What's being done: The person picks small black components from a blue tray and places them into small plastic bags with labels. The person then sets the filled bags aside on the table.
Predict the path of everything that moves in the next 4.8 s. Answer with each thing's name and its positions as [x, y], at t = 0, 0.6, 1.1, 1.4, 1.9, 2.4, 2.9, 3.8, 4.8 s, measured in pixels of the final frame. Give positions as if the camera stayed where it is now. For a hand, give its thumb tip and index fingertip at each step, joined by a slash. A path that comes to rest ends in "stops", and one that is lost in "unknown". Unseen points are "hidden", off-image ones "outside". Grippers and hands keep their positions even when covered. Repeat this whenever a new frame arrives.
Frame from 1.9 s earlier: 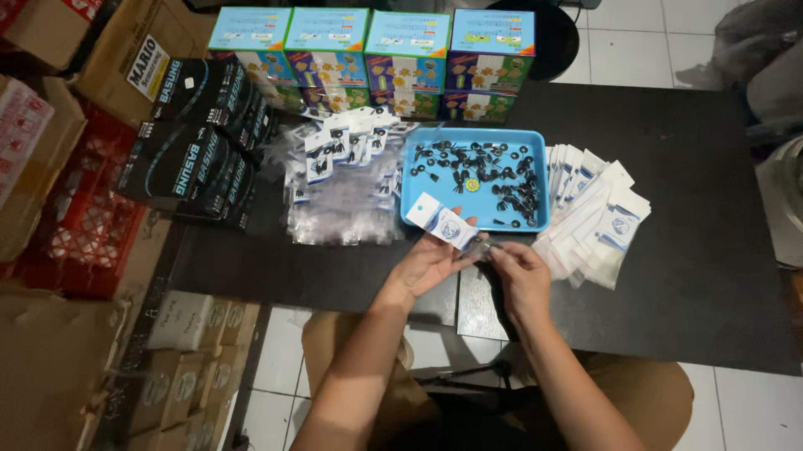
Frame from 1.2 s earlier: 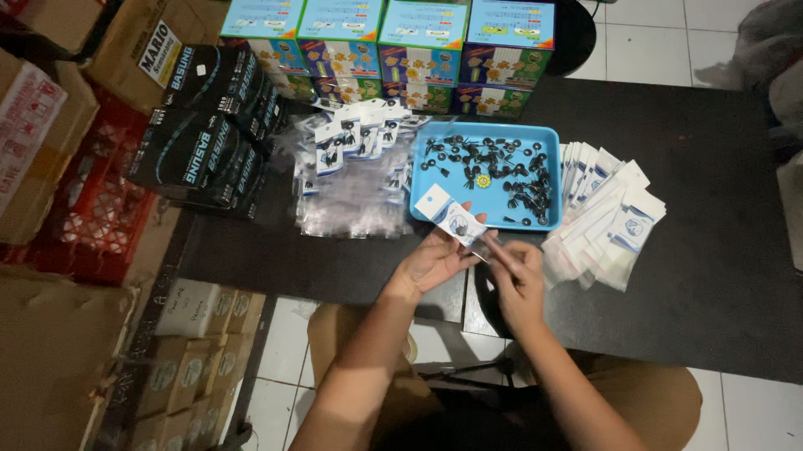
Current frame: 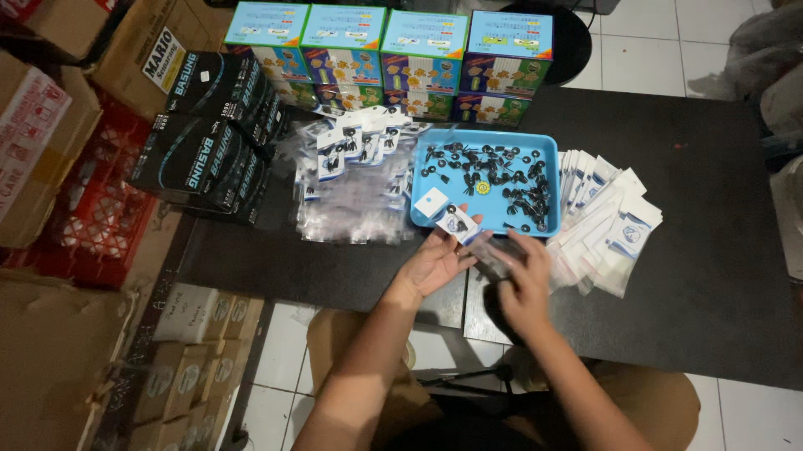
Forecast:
small black component: hidden hidden [526, 186] [527, 190] [516, 258] [486, 247] [469, 241] hidden hidden
left hand: [457, 237]/[465, 207] [455, 235]/[465, 207] [457, 235]/[467, 206] [457, 235]/[467, 205] [456, 235]/[464, 206] [460, 239]/[468, 208] [465, 247]/[473, 212] [469, 254]/[481, 218] [467, 251]/[480, 215]
right hand: [506, 280]/[491, 249] [508, 212]/[527, 206] [533, 197]/[533, 185] [538, 198]/[533, 185] [524, 257]/[531, 248] [503, 260]/[509, 255] [490, 259]/[494, 264] [486, 260]/[486, 263] [502, 290]/[489, 264]

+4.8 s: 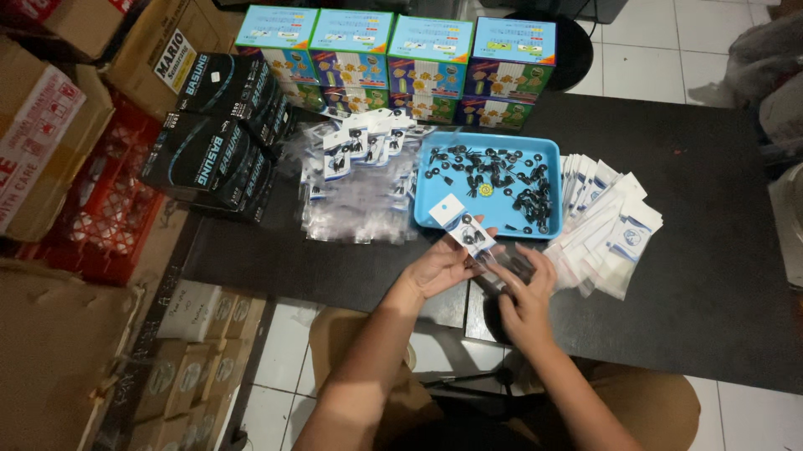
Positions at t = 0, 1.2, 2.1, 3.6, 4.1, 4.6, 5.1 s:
clear plastic bag with white and blue label: [476, 242] [475, 242] [475, 240] [345, 166] stops
left hand: [469, 251]/[482, 217] [471, 256]/[487, 221] [471, 248]/[486, 218] [379, 175]/[364, 153] [464, 220]/[474, 202] [475, 259]/[483, 249] [472, 257]/[479, 246]
right hand: [504, 290]/[491, 264] [500, 290]/[484, 255] [514, 288]/[505, 278] [566, 272]/[561, 263] [604, 248]/[654, 240] [610, 254]/[647, 245] [628, 249]/[642, 244]

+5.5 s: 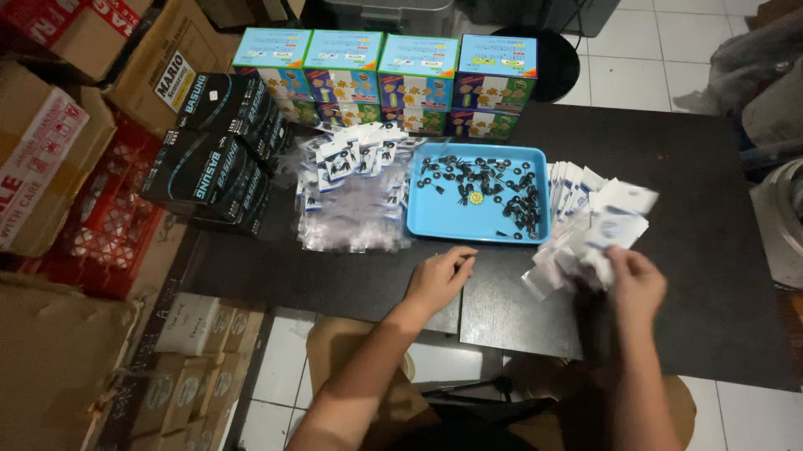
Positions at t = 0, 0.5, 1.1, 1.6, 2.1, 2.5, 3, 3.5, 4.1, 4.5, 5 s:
clear plastic bag with white and blue label: [612, 234] [461, 241] [461, 244] [462, 246] [462, 245] [459, 247] [456, 249] stops
small black component: hidden hidden hidden hidden hidden hidden hidden hidden hidden [506, 216] [479, 270]
left hand: [470, 263]/[476, 252] [474, 240]/[475, 245] [474, 234]/[472, 253] [463, 238]/[465, 251] [465, 241]/[464, 251] [470, 271]/[471, 232] [465, 261]/[472, 239] [457, 257]/[465, 235] stops
right hand: [614, 251]/[609, 253] [479, 283]/[493, 264] [481, 273]/[482, 270] [482, 272]/[478, 262] [476, 263]/[469, 258] [487, 256]/[478, 264] [476, 271]/[454, 252] [500, 298]/[475, 271] [460, 200]/[486, 195] [501, 220]/[510, 214] [487, 278]/[492, 270]

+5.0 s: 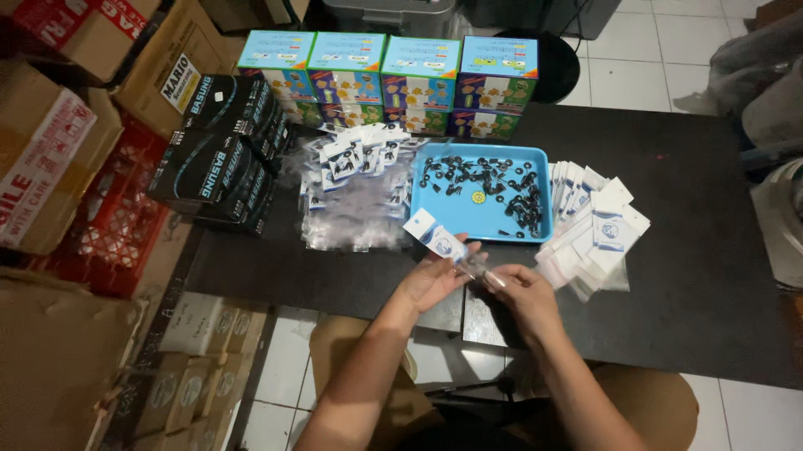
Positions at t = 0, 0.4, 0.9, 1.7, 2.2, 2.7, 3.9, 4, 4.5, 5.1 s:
small black component: [481, 271] [454, 250] [452, 244] [452, 243] [454, 242] [454, 244] hidden hidden hidden hidden
small black component: hidden hidden hidden hidden [481, 206] [488, 275] [459, 256] [460, 257] [455, 252] [456, 250]
right hand: [488, 278]/[493, 271] [485, 286]/[478, 266] [493, 281]/[469, 261] [464, 203]/[470, 201] [478, 206]/[485, 206] [499, 280]/[503, 272] [482, 290]/[473, 268] [481, 292]/[466, 265] [470, 306]/[453, 258] [474, 296]/[456, 258]

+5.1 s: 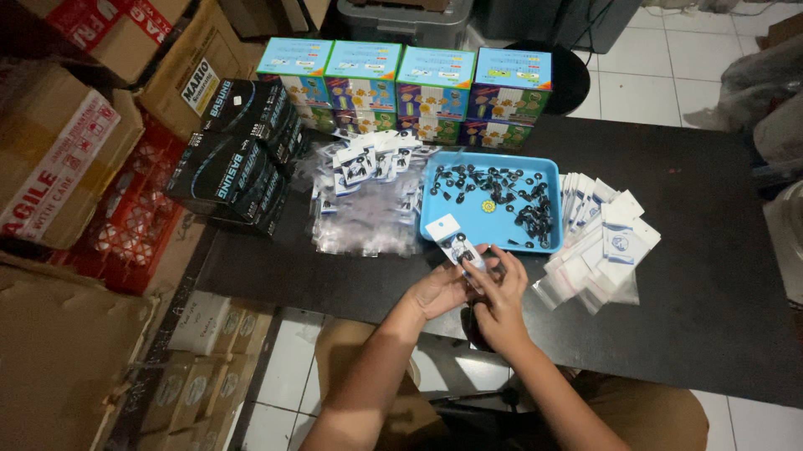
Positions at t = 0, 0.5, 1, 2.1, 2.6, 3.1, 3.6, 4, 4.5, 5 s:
clear plastic bag with white and blue label: [463, 257] [469, 256] [405, 188] [376, 174] stops
clear plastic bag with white and blue label: [617, 251] [617, 251] [617, 251] [617, 251] [619, 249] [611, 244] [612, 244] [615, 245] [639, 244] [577, 250]
left hand: [462, 264]/[487, 246] [465, 260]/[488, 248] [418, 203]/[383, 139] [417, 191]/[427, 177] [488, 281]/[494, 260] [488, 281]/[495, 262] [487, 280]/[494, 262] [485, 280]/[493, 261] [485, 281]/[492, 261] [496, 283]/[498, 266]
right hand: [483, 303]/[465, 265] [529, 299]/[529, 288] [518, 296]/[516, 281] [518, 295]/[511, 283] [600, 250]/[633, 239] [624, 253]/[624, 264] [605, 252]/[618, 255] [603, 249]/[632, 240] [641, 247]/[655, 244] [582, 253]/[581, 262]

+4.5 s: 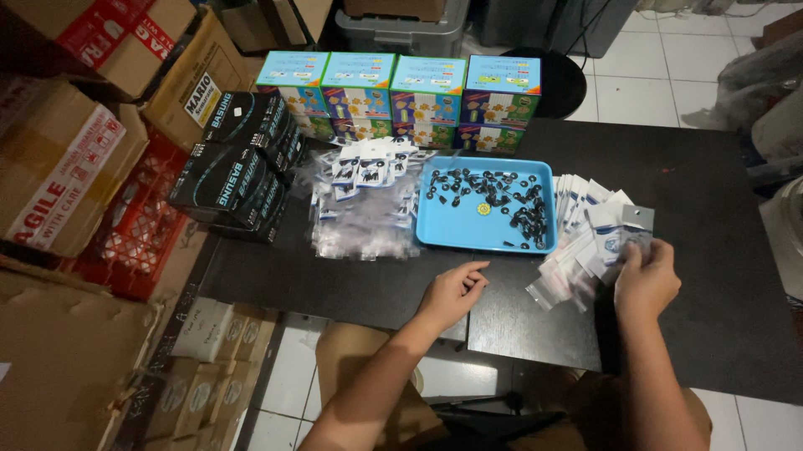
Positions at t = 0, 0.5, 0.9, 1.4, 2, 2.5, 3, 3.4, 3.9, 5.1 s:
clear plastic bag with white and blue label: [634, 244] [571, 251] [476, 261] [467, 258] [470, 253] [476, 252] [479, 234] [464, 240] stops
left hand: [481, 283]/[488, 263] [492, 285]/[493, 268] [481, 254]/[492, 254] [463, 250]/[473, 242] [468, 246]/[477, 232] [483, 247]/[492, 250] [486, 250]/[489, 225] [467, 252]/[473, 228] stops
right hand: [636, 247]/[650, 244] [577, 254]/[576, 263] [493, 284]/[500, 271] [493, 286]/[497, 284] [497, 276]/[491, 273] [497, 262]/[485, 260] [492, 257]/[480, 238] [484, 296]/[475, 250] [514, 222]/[526, 207] [523, 206]/[521, 190]

